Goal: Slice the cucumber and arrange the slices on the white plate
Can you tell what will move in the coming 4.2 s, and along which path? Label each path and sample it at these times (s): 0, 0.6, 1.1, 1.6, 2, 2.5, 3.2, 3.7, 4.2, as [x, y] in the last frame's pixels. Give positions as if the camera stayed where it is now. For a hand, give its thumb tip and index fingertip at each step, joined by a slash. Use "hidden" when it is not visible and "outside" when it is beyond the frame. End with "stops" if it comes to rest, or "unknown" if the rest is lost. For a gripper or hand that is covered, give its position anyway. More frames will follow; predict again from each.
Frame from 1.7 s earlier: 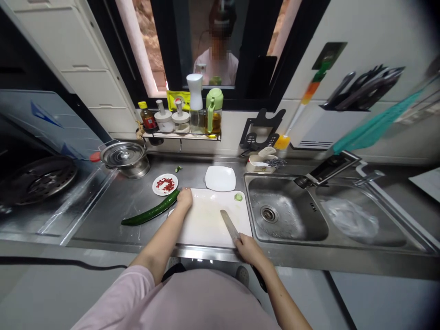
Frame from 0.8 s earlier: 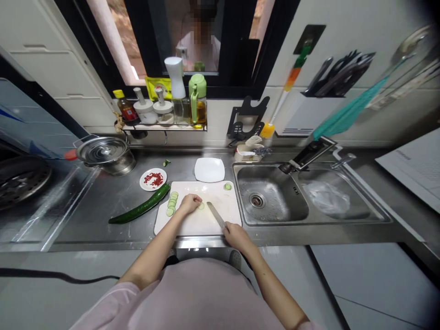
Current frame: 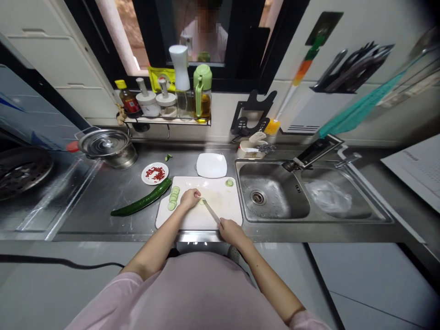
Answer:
cleaver with black handle: [214, 215] [213, 214] [213, 213] [212, 213] [214, 215] [212, 213] [227, 212] [234, 202] [234, 201]
thin cucumber slice: [203, 200] [202, 200] [202, 200] [202, 200] [202, 201] [202, 200] [204, 201] [171, 205] [167, 208]
left hand: [198, 199]/[199, 196] [198, 199]/[199, 196] [197, 198]/[200, 196] [198, 198]/[199, 197] [198, 199]/[199, 197] [198, 199]/[200, 197] [201, 201]/[202, 200] [177, 204]/[175, 202] [168, 207]/[169, 204]
right hand: [220, 224]/[220, 226] [220, 222]/[218, 224] [220, 221]/[218, 222] [220, 222]/[218, 223] [221, 225]/[220, 226] [220, 223]/[218, 224] [231, 219]/[232, 222] [236, 203]/[236, 204] [235, 202]/[240, 201]

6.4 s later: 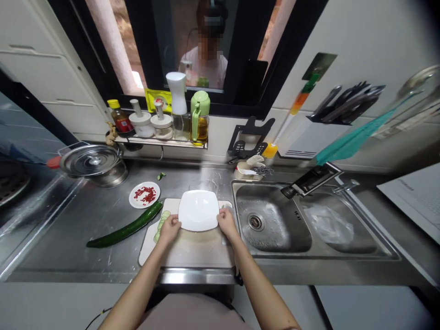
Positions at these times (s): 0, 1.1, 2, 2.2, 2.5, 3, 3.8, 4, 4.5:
square white plate: [199, 211] [195, 226] stops
thin cucumber slice: hidden hidden [157, 238] [156, 239] [156, 238] [186, 233] [188, 233] [189, 231] [192, 228]
right hand: [220, 216]/[218, 213] [217, 235]/[214, 230] [215, 231]/[218, 222] [214, 233]/[215, 224] [211, 231]/[208, 228] [189, 232]/[186, 232] [192, 234]/[190, 234] [193, 233]/[191, 235] [194, 228]/[193, 230]

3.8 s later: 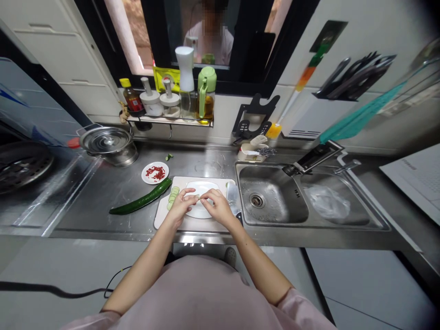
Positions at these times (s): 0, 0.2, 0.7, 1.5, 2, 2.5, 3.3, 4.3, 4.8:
thin cucumber slice: [199, 198] [199, 197] [201, 196] [201, 190] [202, 186] stops
thin cucumber slice: hidden hidden hidden hidden hidden hidden [171, 207] [168, 209] [189, 199]
left hand: [200, 197]/[195, 191] [200, 197]/[194, 189] [201, 194]/[196, 187] [201, 189]/[198, 183] [198, 186]/[200, 181] [199, 186]/[201, 184] [200, 185]/[202, 184] [173, 207]/[167, 206] [188, 197]/[185, 197]
right hand: [202, 199]/[200, 200] [202, 199]/[201, 200] [203, 197]/[202, 199] [204, 192]/[202, 194] [206, 189]/[205, 190] [205, 190]/[204, 190] [205, 190]/[204, 190] [207, 197]/[205, 195] [193, 198]/[191, 196]

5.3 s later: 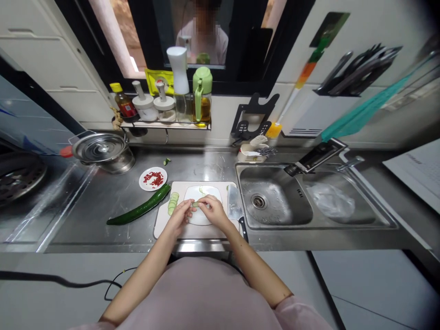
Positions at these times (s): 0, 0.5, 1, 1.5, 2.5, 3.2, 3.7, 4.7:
thin cucumber slice: [195, 204] [198, 203] [200, 202] [201, 199] [202, 191] stops
left hand: [192, 199]/[193, 201] [197, 198]/[194, 193] [198, 199]/[196, 193] [199, 200]/[195, 196] [196, 194]/[198, 191] [198, 192]/[198, 191] stops
right hand: [199, 203]/[197, 205] [201, 201]/[202, 206] [202, 199]/[204, 204] [203, 198]/[207, 201] [206, 189]/[206, 189] [208, 188]/[209, 187] stops

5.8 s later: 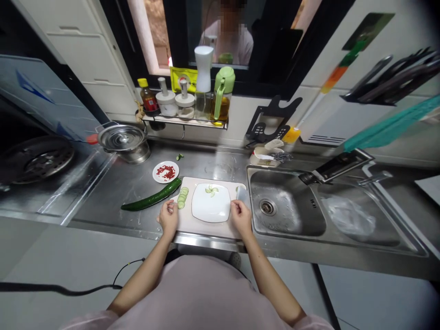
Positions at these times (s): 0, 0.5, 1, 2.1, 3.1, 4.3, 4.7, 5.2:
thin cucumber slice: [181, 205] [181, 205] [179, 206] [206, 203] [218, 204] [223, 204] stops
left hand: [175, 204]/[173, 202] [176, 207]/[173, 205] [181, 206]/[178, 204] [204, 196]/[204, 195] [218, 206]/[216, 200] [219, 202]/[221, 198] stops
right hand: [233, 203]/[231, 205] [237, 207]/[235, 207] [231, 210]/[230, 209] [212, 202]/[209, 201] [221, 210]/[219, 211] [225, 209]/[223, 207] stops

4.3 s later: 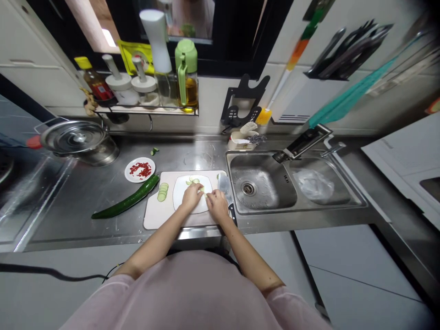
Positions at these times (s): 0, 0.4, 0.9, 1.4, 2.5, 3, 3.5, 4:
thin cucumber slice: [162, 197] [162, 197] [162, 197] [162, 197] [162, 197] [162, 197] [163, 195] [184, 184]
left hand: [202, 192]/[203, 188] [202, 191]/[204, 188] [203, 191]/[204, 188] [204, 191]/[205, 188] [157, 201]/[154, 199] [161, 199]/[157, 198] [164, 195]/[162, 195] [181, 182]/[179, 179]
right hand: [207, 198]/[206, 196] [208, 198]/[207, 196] [208, 198]/[207, 196] [208, 198]/[207, 196] [214, 193]/[211, 191] [214, 195]/[211, 193] [211, 193]/[208, 191] [186, 179]/[184, 178]

